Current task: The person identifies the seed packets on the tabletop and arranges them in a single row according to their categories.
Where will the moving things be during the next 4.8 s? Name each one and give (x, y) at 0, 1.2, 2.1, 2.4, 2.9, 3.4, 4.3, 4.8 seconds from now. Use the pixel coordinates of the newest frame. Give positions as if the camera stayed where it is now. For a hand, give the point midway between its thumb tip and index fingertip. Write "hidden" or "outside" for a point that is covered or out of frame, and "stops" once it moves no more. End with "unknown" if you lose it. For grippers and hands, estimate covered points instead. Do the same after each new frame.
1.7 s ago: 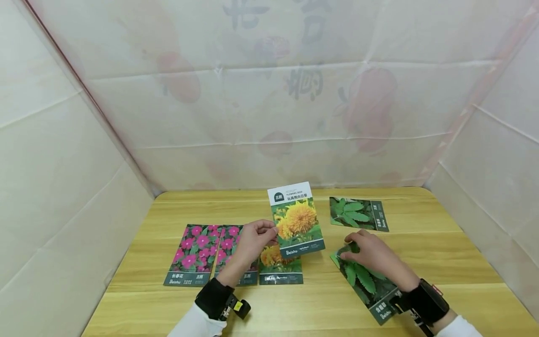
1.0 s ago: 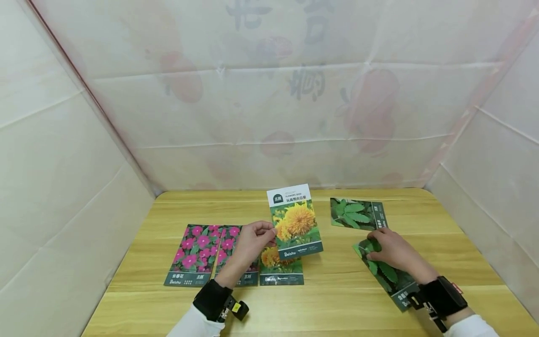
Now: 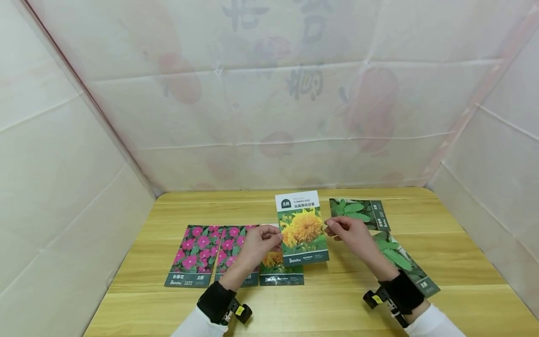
yellow sunflower seed packet: (302, 227) (316, 231) (323, 247) (323, 249) stops
green mimosa seed packet: (359, 213) (359, 213) (359, 213) (359, 213) (359, 213) (359, 213) (373, 210) (385, 210)
left hand: (279, 238) (271, 231) (254, 228) (254, 229) (253, 231) (251, 229) (247, 228) (243, 228)
right hand: (325, 225) (334, 227) (339, 242) (339, 245) (338, 247) (350, 237) (370, 226) (387, 225)

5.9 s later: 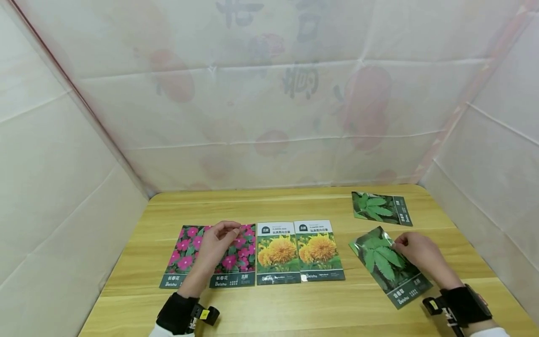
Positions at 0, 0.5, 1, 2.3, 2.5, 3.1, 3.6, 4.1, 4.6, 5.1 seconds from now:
green mimosa seed packet: (390, 266) (371, 253) (364, 250) stops
green mimosa seed packet: (381, 209) (381, 209) (381, 209) (381, 208) (380, 208) (381, 207) (381, 208) (385, 205) (392, 200) (355, 208)
right hand: (394, 250) (382, 240) (375, 239) (409, 221) (408, 222) (399, 223) (402, 223) (415, 215) (421, 211) (384, 206)

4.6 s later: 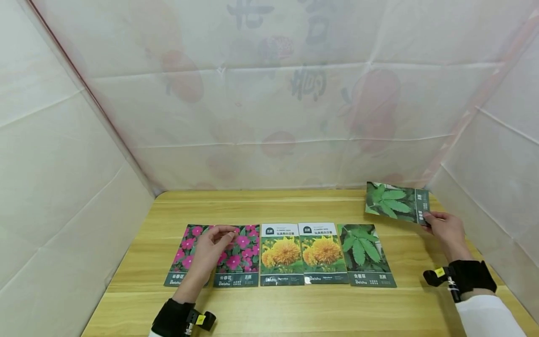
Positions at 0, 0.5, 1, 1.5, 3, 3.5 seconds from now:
green mimosa seed packet: (398, 204) (360, 211) (330, 222) (313, 222) (312, 253) (317, 254)
left hand: (230, 234) (242, 235) (264, 239) (277, 237) stops
right hand: (428, 215) (390, 209) (358, 211) (342, 220) (320, 230) (325, 235)

